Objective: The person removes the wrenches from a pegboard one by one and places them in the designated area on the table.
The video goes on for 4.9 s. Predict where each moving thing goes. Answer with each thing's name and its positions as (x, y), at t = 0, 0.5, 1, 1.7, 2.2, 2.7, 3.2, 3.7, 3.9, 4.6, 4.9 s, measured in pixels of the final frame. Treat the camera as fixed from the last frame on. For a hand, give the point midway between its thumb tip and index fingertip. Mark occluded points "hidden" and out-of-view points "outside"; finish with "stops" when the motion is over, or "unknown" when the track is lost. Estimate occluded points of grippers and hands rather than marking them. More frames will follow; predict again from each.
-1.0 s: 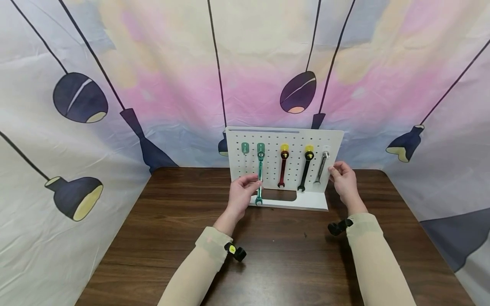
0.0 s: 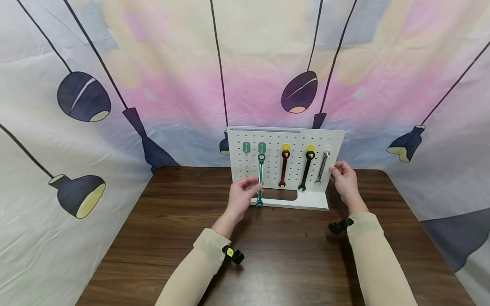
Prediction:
green combination wrench: (260, 179) (259, 186) (254, 192) (246, 200) (242, 209) (240, 218) (236, 224) (235, 228) stops
left hand: (255, 183) (254, 189) (249, 196) (242, 203) (237, 211) (234, 218) (230, 225) (229, 228) stops

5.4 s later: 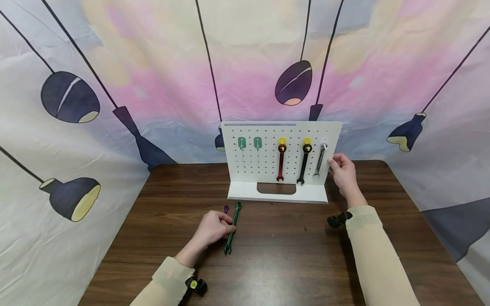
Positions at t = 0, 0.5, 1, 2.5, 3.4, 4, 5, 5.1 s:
green combination wrench: (233, 228) (233, 227) (233, 227) (230, 225) (235, 203) stops
left hand: (228, 227) (227, 228) (228, 228) (225, 222) (239, 206) (251, 199) (269, 173) (270, 171)

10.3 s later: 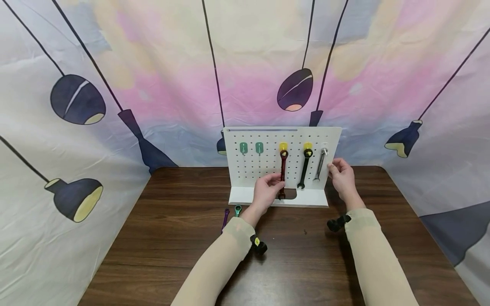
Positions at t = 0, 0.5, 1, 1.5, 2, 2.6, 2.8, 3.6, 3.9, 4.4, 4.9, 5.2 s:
red combination wrench: (283, 174) (283, 175) (284, 176) (284, 177) (283, 178) (283, 178) (283, 179) (284, 179) (284, 179) (284, 178) (282, 180) (278, 184)
left hand: (279, 179) (279, 180) (280, 181) (280, 181) (280, 182) (280, 183) (280, 183) (280, 184) (280, 183) (280, 182) (278, 186) (274, 190)

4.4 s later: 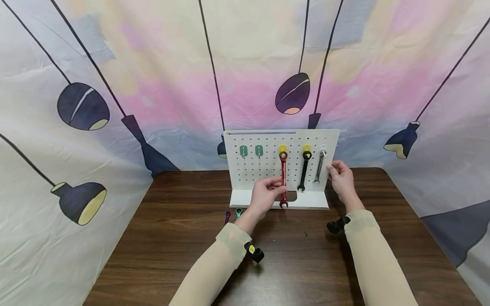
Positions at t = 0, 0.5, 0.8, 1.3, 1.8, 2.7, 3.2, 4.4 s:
red combination wrench: (283, 180) (281, 182) (277, 186) (274, 194) (270, 203) (265, 212) (261, 217) (252, 227)
left hand: (280, 184) (277, 187) (274, 191) (269, 199) (266, 209) (260, 218) (256, 222) (247, 232)

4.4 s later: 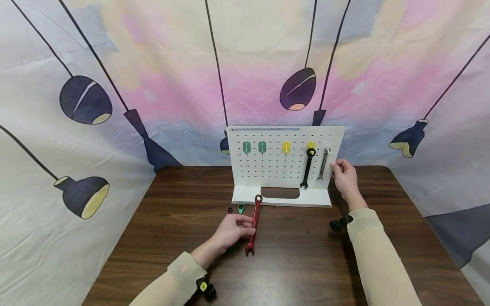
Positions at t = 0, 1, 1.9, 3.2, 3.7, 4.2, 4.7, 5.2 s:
left hand: (249, 229) (246, 233) (246, 233) (245, 234) (245, 234) (247, 224) (256, 205) (260, 195)

